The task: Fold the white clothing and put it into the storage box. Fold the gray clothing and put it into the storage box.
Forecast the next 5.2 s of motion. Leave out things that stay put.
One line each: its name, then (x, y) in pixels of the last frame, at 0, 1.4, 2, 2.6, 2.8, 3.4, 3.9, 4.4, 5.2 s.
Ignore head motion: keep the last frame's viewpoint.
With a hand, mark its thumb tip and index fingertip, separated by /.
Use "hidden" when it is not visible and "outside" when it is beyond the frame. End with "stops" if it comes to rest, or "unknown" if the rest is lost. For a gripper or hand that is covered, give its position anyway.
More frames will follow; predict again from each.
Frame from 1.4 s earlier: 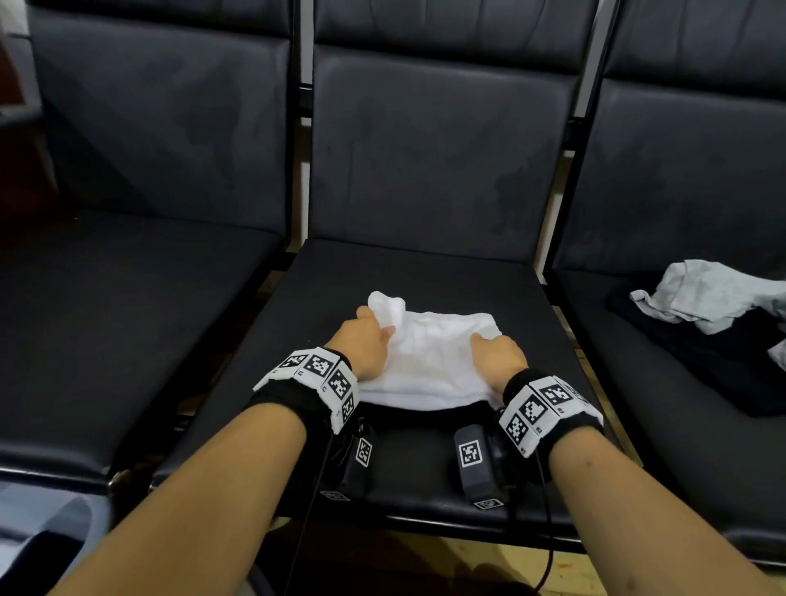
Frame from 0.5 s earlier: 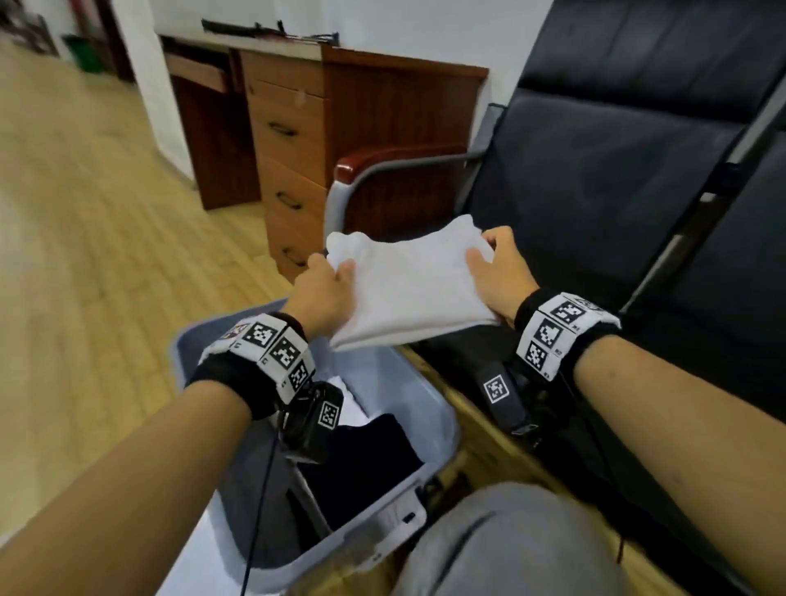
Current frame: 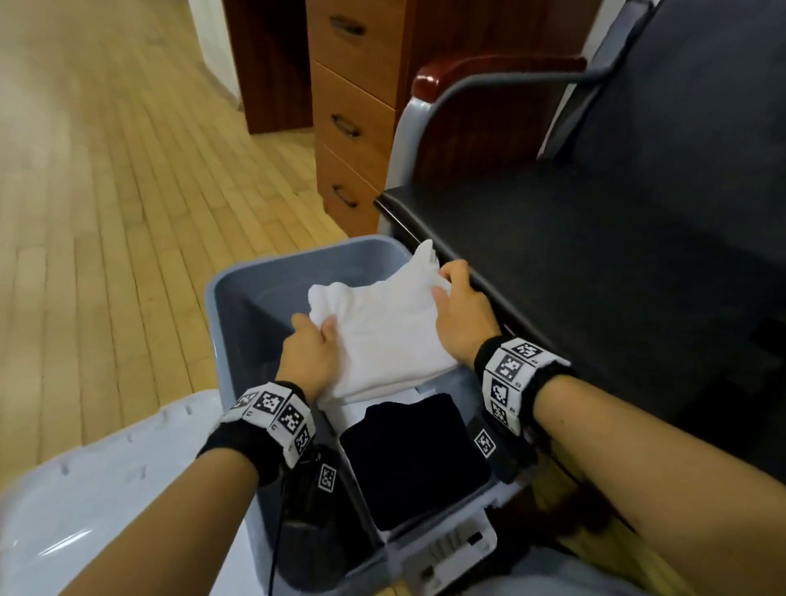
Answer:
folded white clothing: (383, 332) (359, 380) (372, 381) (372, 381) (372, 381) hidden hidden hidden hidden
left hand: (330, 317)/(317, 331) (345, 387)/(347, 379) (355, 374)/(351, 372) (557, 204)/(551, 223) outside unknown
right hand: (437, 287)/(441, 279) (376, 376)/(360, 369) (390, 353)/(380, 342) (566, 204)/(532, 197) outside unknown

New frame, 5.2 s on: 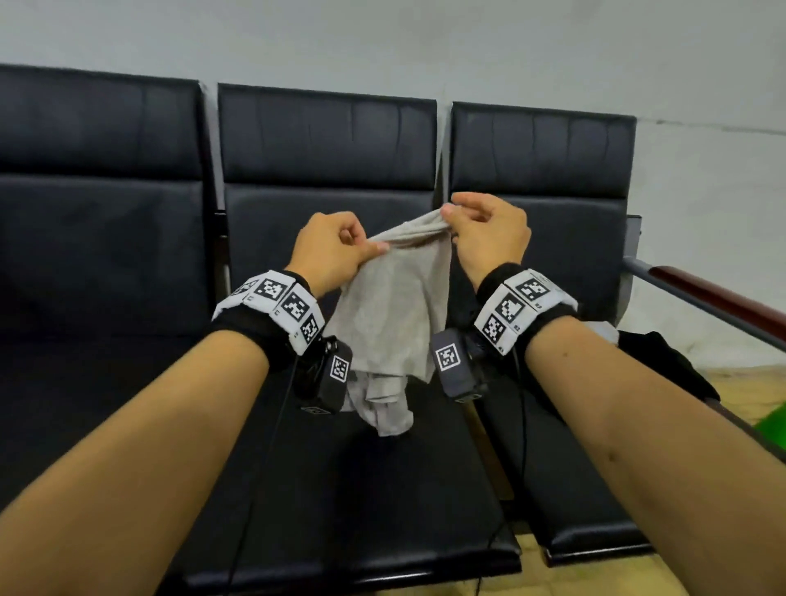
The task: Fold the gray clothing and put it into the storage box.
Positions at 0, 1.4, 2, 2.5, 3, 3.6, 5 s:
gray sleeveless shirt: (391, 317) (259, 413) (239, 366) (193, 360) (94, 371) hidden (310, 396)
left hand: (391, 242)/(363, 249) (283, 363)/(266, 329) (202, 289)/(224, 280) (216, 204)/(233, 203) (171, 117)/(172, 131) outside (258, 329)/(258, 329)
right hand: (443, 206)/(445, 198) (328, 368)/(329, 374) (332, 297)/(348, 285) (307, 266)/(324, 256) (240, 364)/(272, 340) (339, 241)/(323, 223) (410, 322)/(408, 326)

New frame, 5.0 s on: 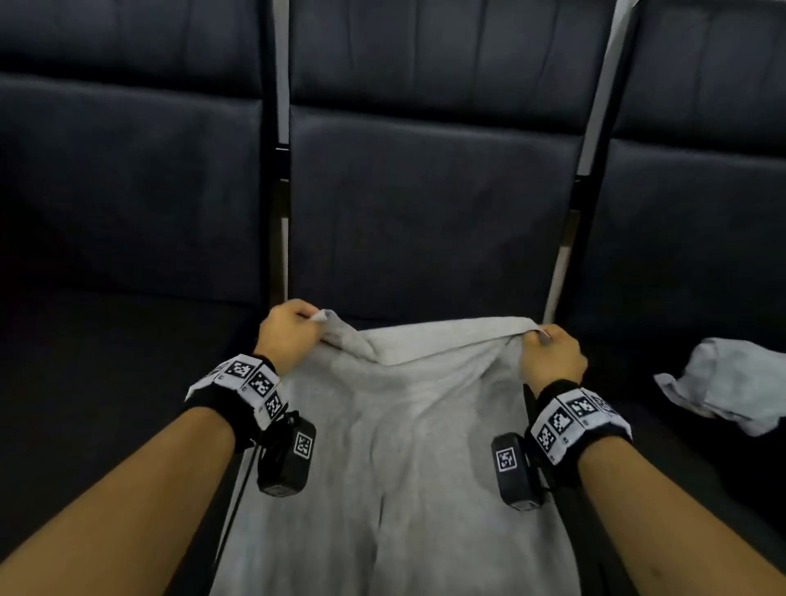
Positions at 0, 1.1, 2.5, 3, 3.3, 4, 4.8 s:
gray sleeveless shirt: (405, 461) (407, 433) (405, 452) (412, 484) (430, 452) (431, 433) (431, 434)
left hand: (322, 316)/(322, 317) (375, 360)/(342, 331) (356, 398)/(326, 350) (373, 418)/(330, 365) (432, 385)/(409, 340) (435, 366)/(387, 319) (431, 370)/(385, 322)
right hand: (535, 331)/(527, 334) (473, 355)/(495, 342) (456, 382)/(485, 352) (522, 414)/(556, 384) (500, 354)/(511, 337) (536, 336)/(567, 345) (535, 331)/(550, 325)

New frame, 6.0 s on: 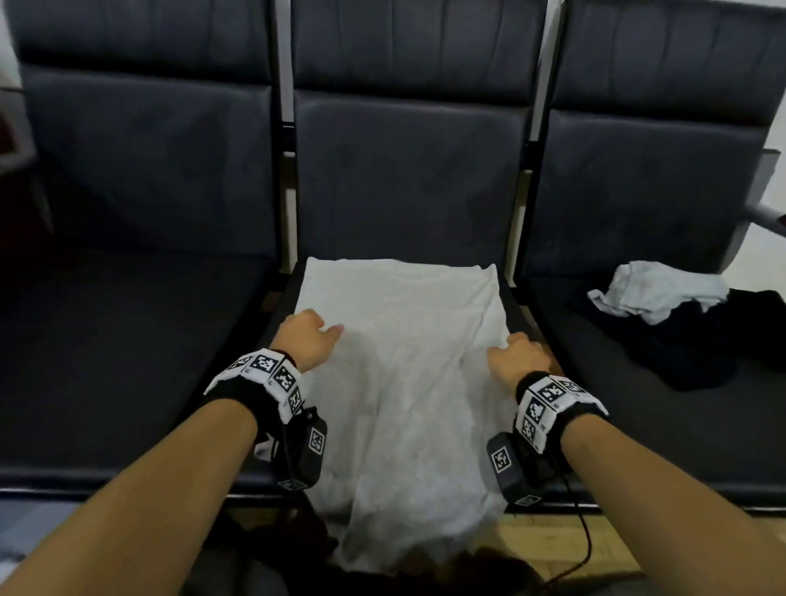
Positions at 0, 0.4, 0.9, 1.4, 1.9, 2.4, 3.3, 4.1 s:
gray sleeveless shirt: (405, 387) (399, 400) (400, 408) (399, 412) (406, 415) (412, 421) stops
left hand: (340, 325)/(317, 324) (297, 396)/(258, 374) (287, 409)/(266, 405) (255, 401)/(249, 389) (300, 476)/(304, 449) (312, 430)/(310, 428) (296, 443)/(291, 438) (274, 463)/(283, 454)
right hand: (493, 353)/(514, 344) (500, 403)/(533, 398) (508, 404)/(511, 411) (524, 400)/(573, 405) (535, 428)/(544, 436) (529, 408)/(556, 404) (543, 429)/(541, 444) (537, 428)/(538, 450)

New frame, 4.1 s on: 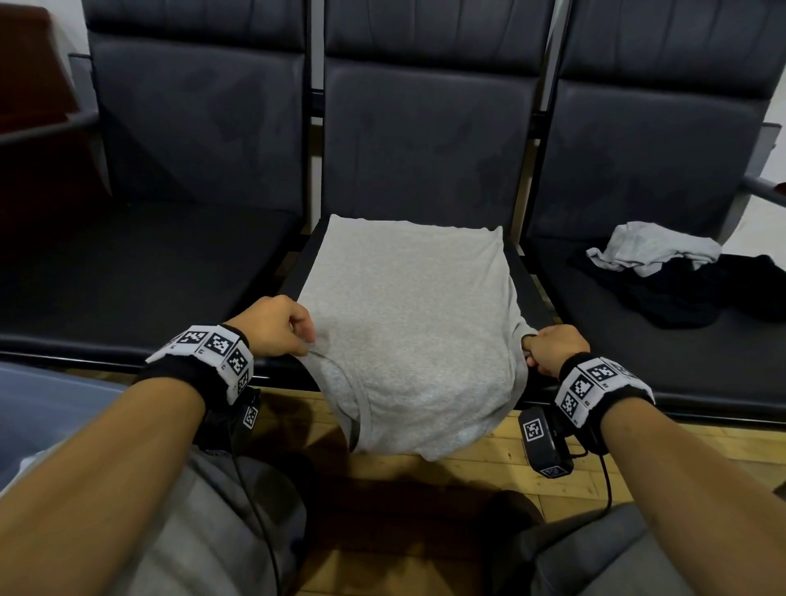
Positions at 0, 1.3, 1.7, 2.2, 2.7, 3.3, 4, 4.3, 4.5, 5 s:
gray sleeveless shirt: (420, 329) (419, 329) (418, 329) (414, 330) (416, 334) (418, 338) stops
left hand: (304, 350)/(312, 343) (310, 318)/(311, 319) (288, 333)/(292, 315) (258, 326)/(252, 334) (291, 337)/(264, 345) (348, 373)/(340, 391) (380, 433)/(363, 429) (385, 434)/(376, 425) (400, 415)/(388, 413) (367, 358)/(367, 353)
right hand: (528, 341)/(528, 356) (519, 336)/(526, 354) (519, 339)/(531, 346) (561, 347)/(565, 360) (555, 345)/(553, 355) (529, 377)/(521, 388) (465, 436)/(463, 429) (490, 425)/(458, 402) (500, 415)/(461, 392) (495, 381)/(462, 354)

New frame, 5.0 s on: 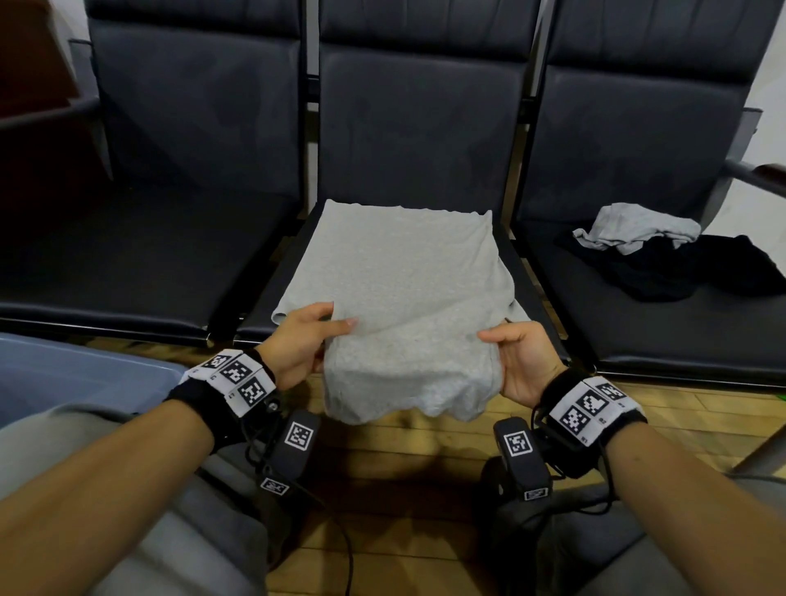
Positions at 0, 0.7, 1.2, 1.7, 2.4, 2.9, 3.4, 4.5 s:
gray sleeveless shirt: (405, 307) (395, 322) (397, 299) (401, 309) (410, 309) (408, 306) (409, 300) (401, 313)
left hand: (359, 321)/(359, 317) (328, 385)/(313, 378) (290, 296)/(261, 321) (251, 307)/(235, 312) (362, 293)/(349, 270) (360, 277)/(341, 265) (395, 284)/(378, 260) (345, 403)/(345, 411)
right hand: (476, 339)/(448, 318) (452, 366)/(443, 369) (510, 310)/(528, 324) (545, 328)/(572, 329) (499, 302)/(511, 283) (512, 284)/(529, 273) (432, 289)/(452, 276) (447, 419)/(445, 421)

